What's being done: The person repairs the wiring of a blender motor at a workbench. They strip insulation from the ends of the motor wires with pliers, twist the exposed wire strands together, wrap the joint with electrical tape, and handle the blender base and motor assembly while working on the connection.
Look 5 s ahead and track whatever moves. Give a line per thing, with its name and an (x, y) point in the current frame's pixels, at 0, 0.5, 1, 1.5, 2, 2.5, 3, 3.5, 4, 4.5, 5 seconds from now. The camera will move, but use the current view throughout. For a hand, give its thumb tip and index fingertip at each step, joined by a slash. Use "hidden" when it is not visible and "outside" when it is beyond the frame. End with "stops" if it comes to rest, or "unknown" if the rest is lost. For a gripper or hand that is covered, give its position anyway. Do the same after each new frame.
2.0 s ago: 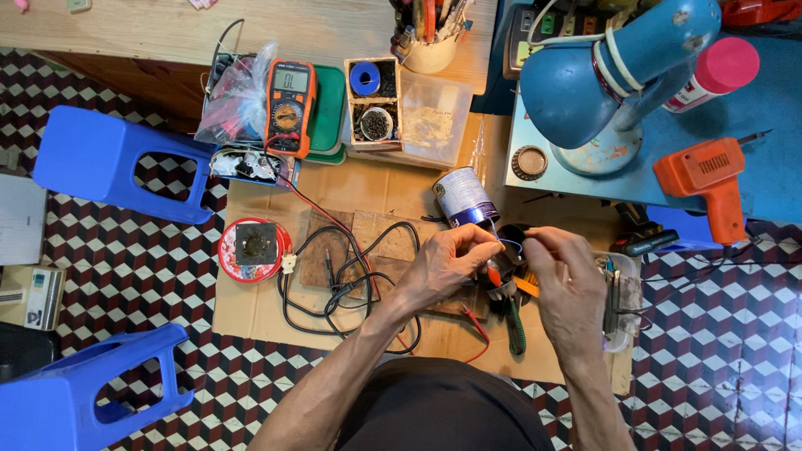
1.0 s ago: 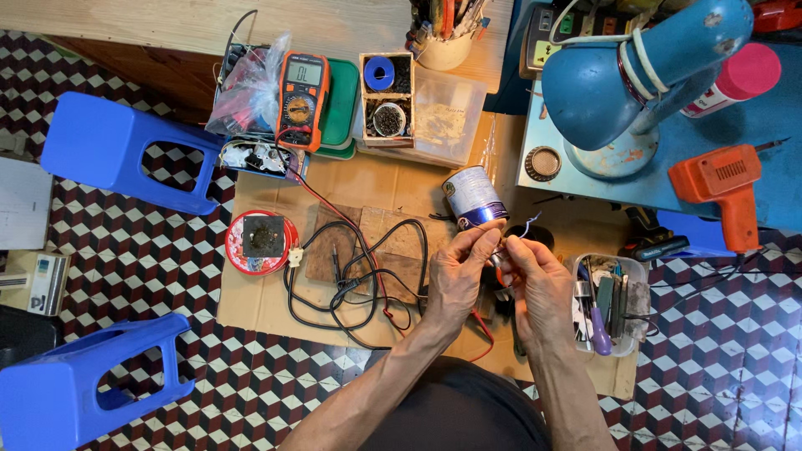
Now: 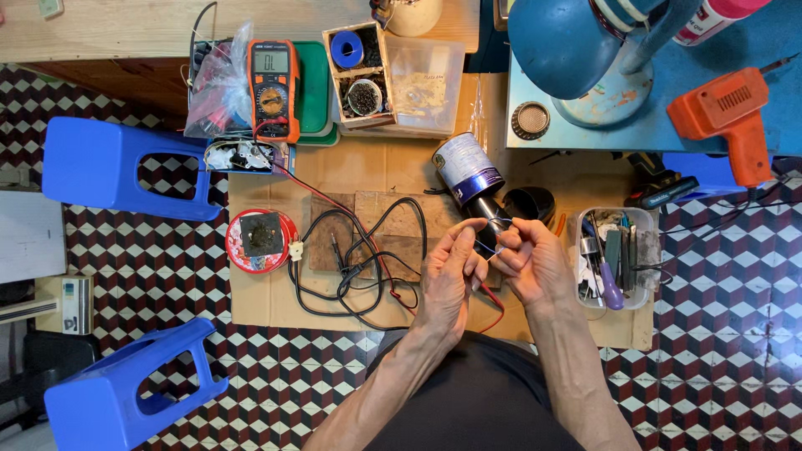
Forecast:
short blue wire: (491, 248) (664, 222) (466, 209) (485, 199) (530, 172) (513, 154) (561, 129) (576, 120) (556, 153) (409, 162) (391, 148)
thin reddish wire: (481, 225) (393, 205) (425, 192) (425, 190) (462, 200) (481, 181) (505, 150) (519, 153) (435, 166) (374, 175) (347, 167)
left hand: (464, 236)/(481, 227) (374, 221)/(387, 214) (406, 193)/(417, 183) (406, 194)/(417, 184) (439, 200)/(457, 190) (451, 174)/(466, 163) (493, 143)/(499, 136) (515, 143)/(522, 136) (416, 153)/(420, 151) (347, 172)/(350, 170) (311, 161)/(315, 160)
right hand: (521, 216)/(521, 230) (683, 211)/(676, 224) (480, 206)/(453, 203) (488, 205)/(476, 196) (517, 181)/(510, 176) (523, 151)/(518, 143) (527, 147)/(527, 146) (527, 149)/(534, 140) (533, 175)/(531, 148) (420, 174)/(420, 166) (398, 153)/(399, 146)

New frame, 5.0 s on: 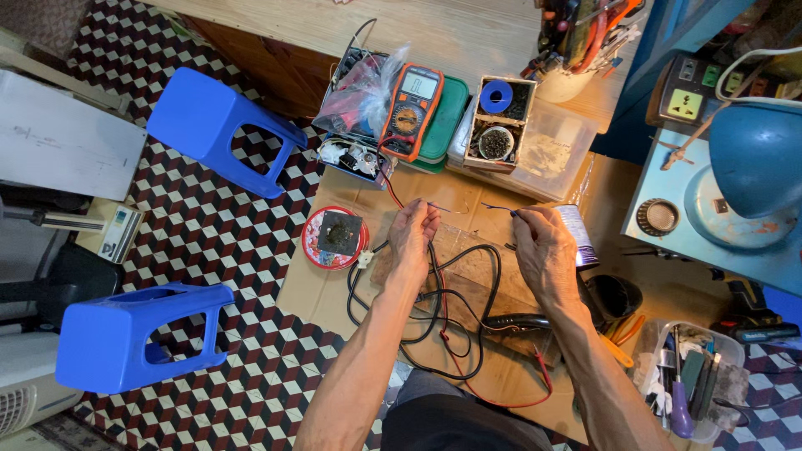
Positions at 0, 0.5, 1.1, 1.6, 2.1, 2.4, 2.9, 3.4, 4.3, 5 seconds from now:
black hair dryer body with exposed fan and cord: (533, 321) (533, 321) (533, 321) (616, 348) (604, 348) (606, 360) (582, 320) (575, 290) (487, 276) (408, 236)
blue and white tin can: (574, 237) (574, 237) (574, 237) (574, 237) (574, 237) (574, 237) (574, 237) (574, 237) (590, 242) (528, 225)
short blue wire: (511, 212) (475, 176) hidden hidden hidden hidden hidden hidden hidden hidden
left hand: (421, 195)/(423, 195) (405, 246)/(411, 238) (498, 333)/(494, 349) (555, 359)/(549, 320) (548, 371)/(542, 341) (546, 390)/(543, 367) (530, 337)/(515, 344) (519, 326)/(519, 319) (459, 321)/(458, 315) (423, 310)/(425, 305)
right hand: (519, 219)/(519, 211) (482, 185)/(482, 175) (540, 423)/(536, 401) outside outside outside (596, 375)/(585, 366) (583, 347)/(574, 337) (603, 260)/(611, 257) (547, 238)/(543, 234)

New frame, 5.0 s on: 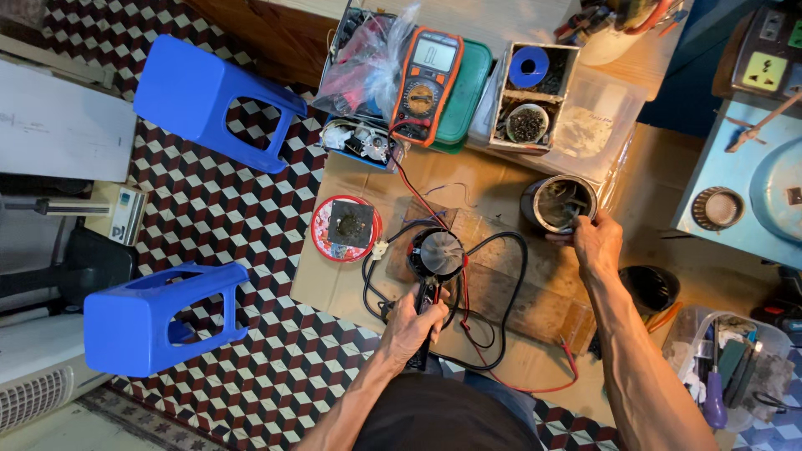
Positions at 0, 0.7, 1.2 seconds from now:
black hair dryer body with exposed fan and cord: (436, 263) (495, 260) (512, 279)
left hand: (445, 306)/(446, 298) (501, 309)/(501, 293) (521, 339)/(520, 305)
right hand: (578, 214)/(572, 209) (550, 337)/(553, 324) (545, 340)/(536, 318)

